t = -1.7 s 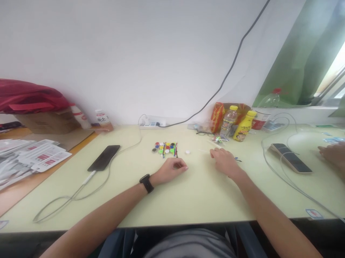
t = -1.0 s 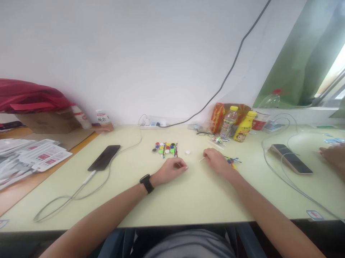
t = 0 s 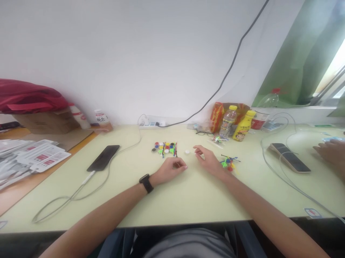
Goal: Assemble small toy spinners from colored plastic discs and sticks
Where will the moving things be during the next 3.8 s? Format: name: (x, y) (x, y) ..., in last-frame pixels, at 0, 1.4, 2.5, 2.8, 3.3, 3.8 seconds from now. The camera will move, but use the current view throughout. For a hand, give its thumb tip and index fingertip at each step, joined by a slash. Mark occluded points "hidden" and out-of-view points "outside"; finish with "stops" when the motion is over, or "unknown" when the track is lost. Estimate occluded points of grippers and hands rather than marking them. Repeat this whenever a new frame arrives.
white plastic disc: (187, 151) (181, 165) (184, 162) (184, 162) (184, 163) (188, 162)
white plastic stick: (198, 152) (188, 159) (182, 160) (183, 163) (185, 163) (187, 164)
left hand: (188, 167)/(186, 170) (186, 168)/(185, 166) (187, 166)/(188, 162) (187, 164)/(189, 162) (185, 165)/(186, 162) (188, 165)/(189, 161)
right hand: (198, 155)/(193, 149) (194, 158)/(190, 156) (186, 163)/(187, 163) (186, 164)/(187, 165) (189, 161)/(189, 162) (192, 157)/(191, 154)

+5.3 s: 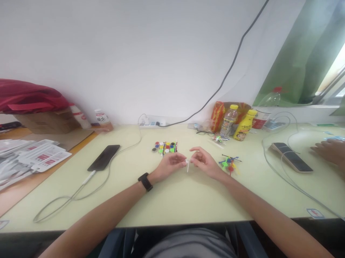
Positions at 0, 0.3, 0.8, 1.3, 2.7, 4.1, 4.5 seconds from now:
white plastic disc: (187, 161) (186, 160) (187, 161) (187, 170) (182, 170) stops
white plastic stick: (188, 165) (187, 163) (187, 164) (187, 172) (182, 170) stops
clear plastic bag: hidden hidden hidden hidden (205, 124) (183, 176) (184, 172)
left hand: (187, 165)/(186, 161) (186, 163)/(185, 160) (187, 165)/(187, 161) (187, 171)/(187, 170) (170, 165)/(183, 163) (172, 146)/(178, 152) (177, 153)/(175, 158)
right hand: (191, 160)/(190, 153) (193, 159)/(203, 174) (190, 163)/(191, 160) (212, 149)/(211, 149) (204, 125)/(204, 126) (189, 159)/(186, 146) (189, 150)/(188, 148)

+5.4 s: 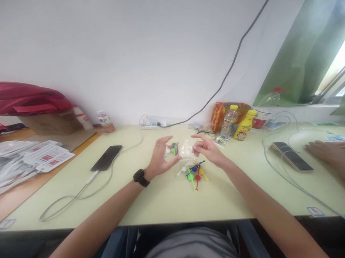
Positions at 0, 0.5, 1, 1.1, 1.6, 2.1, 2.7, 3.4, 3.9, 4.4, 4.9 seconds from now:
white plastic disc: (184, 169) (184, 169) (184, 169) (184, 169) (184, 169) (184, 169) (184, 169) (184, 168) (198, 140) (177, 158) (174, 159)
white plastic stick: (183, 169) (183, 169) (183, 169) (183, 169) (183, 169) (183, 169) (183, 169) (183, 169) (196, 141) (178, 157) (174, 160)
clear plastic bag: (181, 150) (181, 158) (177, 166) (177, 167) (173, 168) (173, 165) (174, 154) (172, 150) (173, 156) (176, 159) (175, 159)
left hand: (181, 158)/(175, 139) (183, 170)/(184, 147) (176, 173)/(188, 167) (175, 173)/(186, 170) (174, 175)/(188, 165) (174, 173)/(187, 162) (172, 162)/(184, 155) (169, 151)/(180, 145) (175, 164)/(184, 151) (176, 168)/(185, 155) (176, 165)/(185, 153)
right hand: (194, 148)/(191, 138) (193, 154)/(191, 155) (189, 171)/(183, 165) (187, 176)/(178, 168) (179, 182)/(174, 180) (193, 183)/(174, 173) (195, 145)/(193, 146) (190, 166)/(188, 168) (203, 139)/(202, 142) (189, 150)/(188, 147) (187, 147)/(187, 147)

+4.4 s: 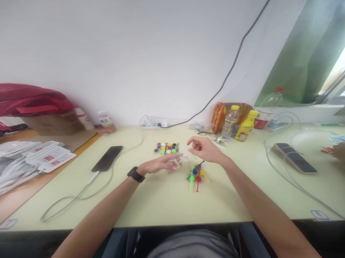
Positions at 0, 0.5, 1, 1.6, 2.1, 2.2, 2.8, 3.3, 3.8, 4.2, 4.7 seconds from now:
green toy spinner: (191, 178) (191, 178) (191, 178) (192, 179) (195, 156) (202, 146) (186, 154) (183, 156) (177, 163) (175, 161) (173, 159)
left hand: (177, 169)/(186, 156) (176, 166)/(186, 154) (172, 155)/(182, 150) (172, 155)/(182, 150) (172, 155)/(182, 150) (172, 155)/(183, 151) (176, 162)/(186, 155) (177, 164)/(186, 156) (176, 172)/(187, 156) (176, 165)/(186, 153) (171, 144)/(183, 152)
right hand: (189, 151)/(189, 148) (188, 147)/(188, 148) (201, 160)/(197, 162) (197, 182)/(190, 183) (196, 158)/(197, 158) (202, 146)/(202, 146) (188, 152)/(188, 152) (190, 152)/(191, 152) (184, 155)/(184, 158) (200, 160)/(198, 161) (197, 170)/(193, 172)

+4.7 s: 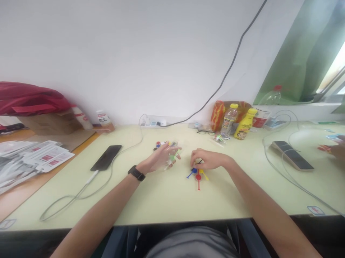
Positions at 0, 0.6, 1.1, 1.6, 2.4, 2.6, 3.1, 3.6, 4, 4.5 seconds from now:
green toy spinner: (172, 158) (173, 154) (174, 149) (172, 149) (168, 146) (174, 156) (176, 160) stops
blue toy spinner: (194, 171) (195, 155) (206, 116) (175, 124) (179, 151) (179, 158) stops
black toy spinner: (198, 162) (202, 151) (203, 125) (178, 130) (177, 149) (177, 156) (181, 159) stops
red toy spinner: (198, 177) (198, 177) (198, 177) (198, 177) (198, 177) (198, 177) (196, 173) (185, 138) (183, 153) (184, 157)
yellow toy spinner: (202, 172) (202, 172) (202, 172) (202, 172) (202, 172) (202, 172) (202, 172) (202, 172) (202, 172) (199, 162)
clear plastic bag: (174, 156) (177, 151) (175, 144) (173, 144) (174, 143) (177, 152) (180, 156) stops
left hand: (170, 143)/(182, 151) (175, 148)/(176, 150) (181, 154)/(180, 148) (179, 152)/(176, 146) (177, 151)/(174, 144) (182, 159)/(180, 147) (186, 166)/(186, 157) (185, 164)/(185, 156) stops
right hand: (196, 168)/(193, 171) (198, 156)/(198, 157) (207, 119)/(207, 123) (178, 126)/(181, 129) (188, 126)/(187, 128) (197, 137)/(195, 140) (194, 177)/(193, 181) (190, 133)/(184, 131) (201, 143)/(198, 144) (199, 164)/(197, 168)

